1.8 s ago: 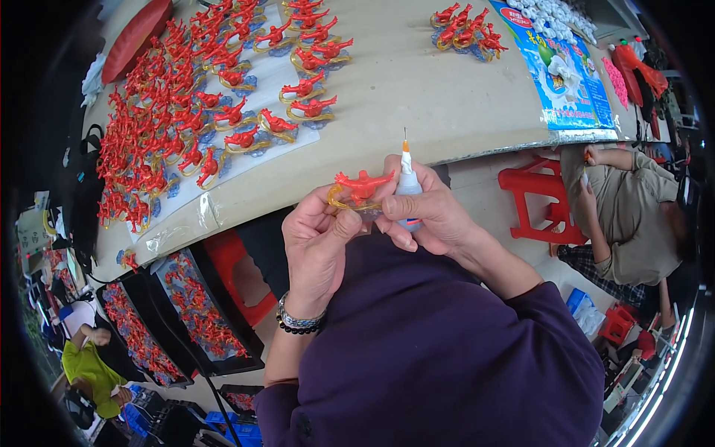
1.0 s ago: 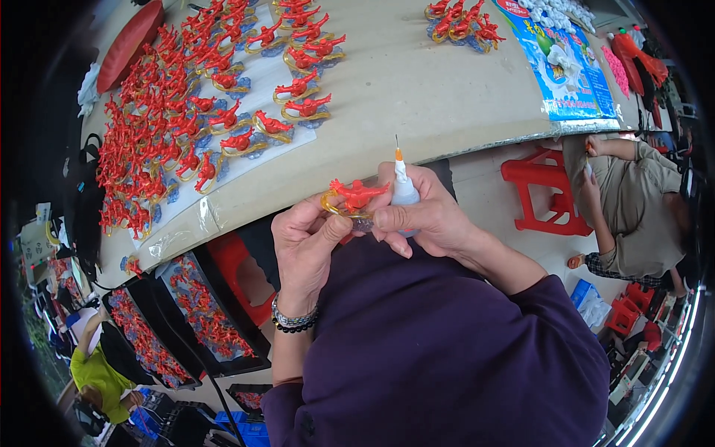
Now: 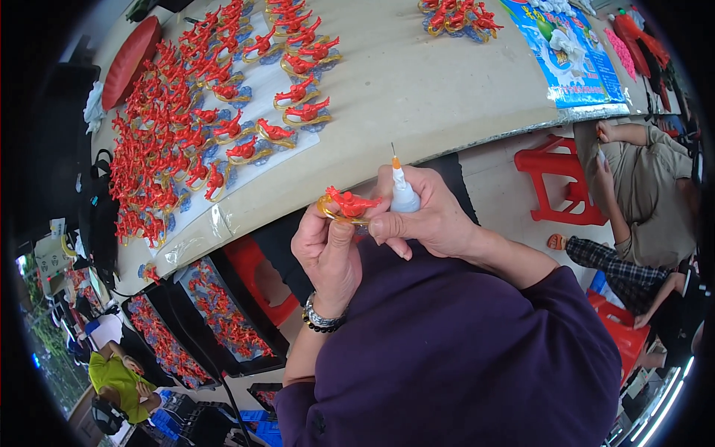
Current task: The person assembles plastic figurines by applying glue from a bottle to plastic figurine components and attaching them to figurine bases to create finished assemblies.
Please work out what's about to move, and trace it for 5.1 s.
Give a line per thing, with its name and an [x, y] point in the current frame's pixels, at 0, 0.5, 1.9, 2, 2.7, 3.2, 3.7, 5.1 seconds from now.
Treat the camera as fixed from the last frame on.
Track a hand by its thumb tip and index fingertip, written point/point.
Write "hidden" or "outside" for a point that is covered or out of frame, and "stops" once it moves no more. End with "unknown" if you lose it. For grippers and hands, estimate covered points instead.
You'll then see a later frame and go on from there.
red horse figurine on gold and blue base: [349, 207] [346, 212] [378, 157] [365, 157] [385, 140] [376, 157] [371, 156] [355, 198]
white glue bottle with orange nozzle: [403, 196] [400, 198] [430, 165] [419, 160] [439, 139] [423, 156] [413, 161] [404, 182]
left hand: [342, 224]/[341, 200] [342, 228]/[337, 208] [363, 183]/[369, 173] [349, 180]/[356, 173] [363, 179]/[364, 174] [370, 186]/[371, 175] [356, 184]/[358, 173] [337, 219]/[337, 193]
right hand: [372, 223]/[382, 212] [369, 230]/[381, 217] [392, 185]/[410, 167] [385, 180]/[402, 160] [416, 158]/[408, 130] [401, 184]/[402, 146] [389, 189]/[394, 147] [434, 182]/[431, 175]

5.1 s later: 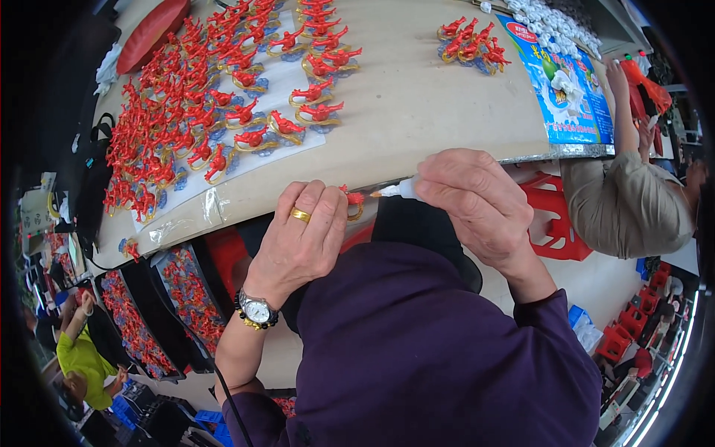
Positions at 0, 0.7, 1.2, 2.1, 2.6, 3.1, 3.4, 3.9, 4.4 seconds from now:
white glue bottle with orange nozzle: [404, 189] [400, 191] [395, 193] [417, 190] [429, 197] [415, 210] [417, 211] [418, 214] [428, 219]
left hand: [332, 220]/[337, 194] [336, 219]/[341, 194] [339, 220]/[344, 196] [359, 202]/[352, 184] [352, 205]/[347, 187] [355, 210]/[348, 191] [363, 216]/[352, 193] [367, 220]/[353, 202] [375, 228]/[356, 205]
right hand: [432, 193]/[431, 184] [425, 200]/[422, 187] [417, 203]/[416, 194] [367, 212]/[406, 183] [380, 208]/[415, 184] [368, 211]/[399, 197] [370, 209]/[400, 199] [371, 208]/[402, 200] [372, 213]/[409, 200]

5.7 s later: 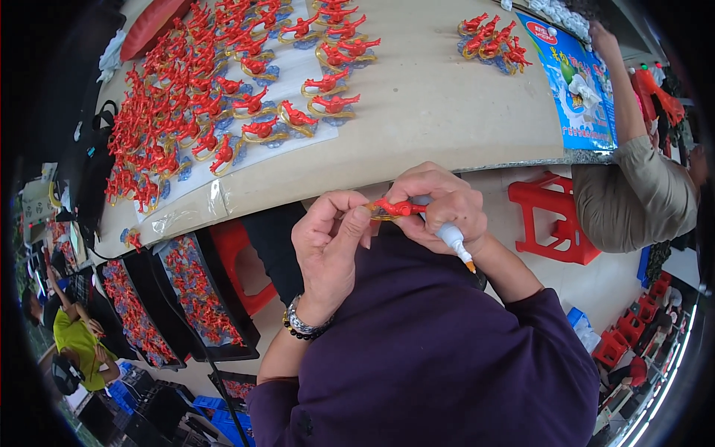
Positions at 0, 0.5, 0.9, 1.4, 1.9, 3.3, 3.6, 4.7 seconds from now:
red horse figurine on gold and blue base: [397, 209] [402, 222] [408, 229] [400, 215] [389, 197] [367, 198] [364, 201] [350, 192]
white glue bottle with orange nozzle: [452, 238] [461, 247] [463, 260] [461, 233] [445, 198] [430, 208] [439, 229] [434, 212]
left hand: [366, 207]/[368, 204] [365, 215]/[374, 209] [377, 220]/[378, 219] [379, 219]/[378, 206] [378, 211]/[369, 185] [340, 205]/[366, 191] [341, 204]/[373, 183] [322, 191]/[351, 182]
right hand: [398, 209]/[432, 222] [406, 222]/[435, 225] [404, 231]/[435, 233] [406, 218]/[431, 222] [394, 211]/[430, 184] [379, 210]/[375, 178] [381, 207]/[381, 190] [380, 200]/[388, 179]

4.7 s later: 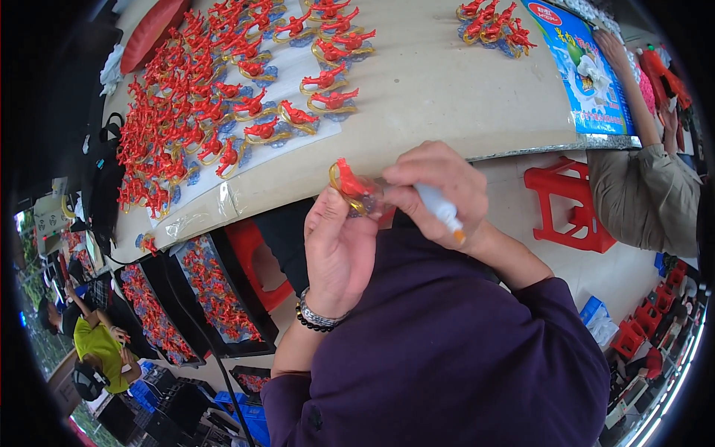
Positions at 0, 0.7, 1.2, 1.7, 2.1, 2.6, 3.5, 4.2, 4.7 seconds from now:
red horse figurine on gold and blue base: [354, 189] [367, 182] [373, 185] [368, 182] [347, 176] [314, 183] [373, 190] [392, 203] [348, 235]
white glue bottle with orange nozzle: [439, 206] [412, 224] [414, 232] [406, 237] [468, 149] [463, 69] [469, 71] stops
left hand: [326, 189]/[355, 178] [360, 187]/[371, 180] [368, 192]/[383, 180] [359, 185]/[372, 175] [326, 176]/[347, 168] [294, 190]/[313, 173] [345, 193]/[375, 184] [364, 201]/[396, 189] [331, 245]/[353, 227]
right hand: [385, 195]/[390, 175] [374, 222]/[362, 194] [381, 214]/[373, 202] [382, 211]/[367, 201] [421, 142]/[443, 99] [440, 73]/[449, 46] [426, 203]/[434, 137] [407, 237]/[415, 189] [408, 135]/[419, 90]

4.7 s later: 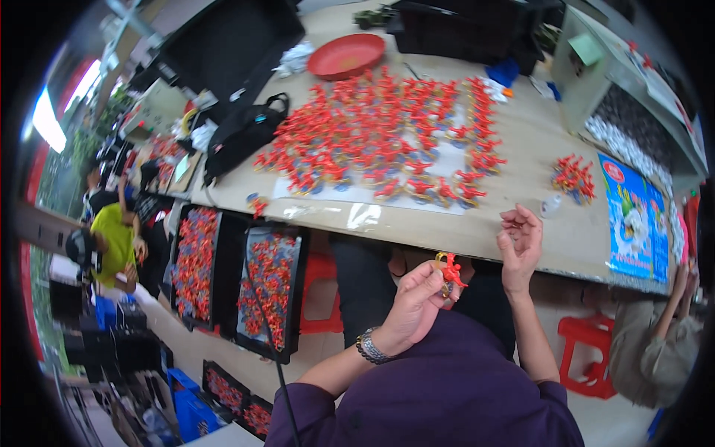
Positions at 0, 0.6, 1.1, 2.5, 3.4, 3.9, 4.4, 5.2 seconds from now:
red horse figurine on gold and blue base: [449, 273] [285, 207] [256, 180] [242, 183] [298, 157] [226, 120] [131, 199] [242, 362]
black tray with white liner: [475, 11] [475, 11] [475, 11] [475, 11] outside outside [320, 111] [346, 316]
left hand: [438, 273]/[453, 271] [288, 212]/[286, 209] [258, 182]/[255, 185] [241, 185]/[247, 189] [294, 160]/[299, 163] [217, 121]/[227, 124] [121, 201]/[133, 194] [234, 361]/[247, 362]
right hand: [501, 233]/[518, 207] [503, 223]/[517, 202] [510, 225]/[522, 205] [498, 213]/[502, 216] [542, 11]/[542, 16] outside/[540, 3] [506, 111]/[500, 106] [480, 389]/[483, 371]

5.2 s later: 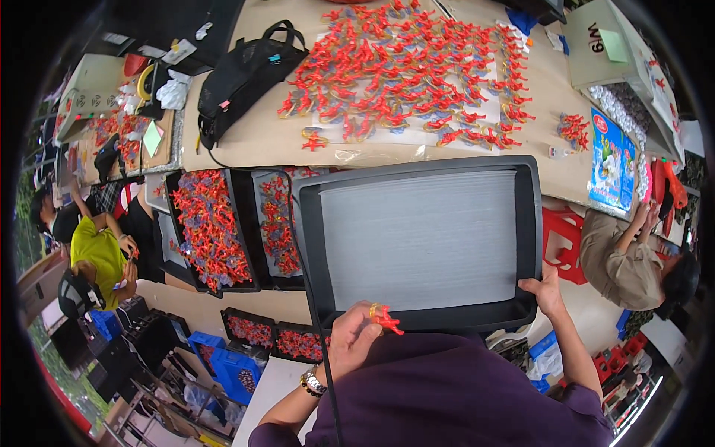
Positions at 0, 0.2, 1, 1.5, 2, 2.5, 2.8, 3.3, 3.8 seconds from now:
red horse figurine on gold and blue base: [384, 320] [385, 322] [358, 327] [348, 322] [347, 276] [327, 248] stops
black tray with white liner: [419, 242] [421, 253] [376, 238] [355, 232] [334, 206] [332, 199] [319, 206] stops
left hand: [380, 323]/[384, 317] [381, 326]/[384, 320] [356, 333]/[360, 327] [343, 326]/[351, 322] [343, 281]/[349, 275] [322, 249]/[327, 248] [321, 245]/[326, 247] [324, 246]/[325, 244] [326, 248]/[328, 251]
right hand: [523, 282]/[521, 270] [520, 291]/[519, 281] [453, 267]/[452, 251] [434, 267]/[432, 252] [401, 235]/[404, 220] [395, 230]/[402, 214] [369, 242]/[370, 192] [252, 259]/[231, 252] [303, 83]/[306, 64]

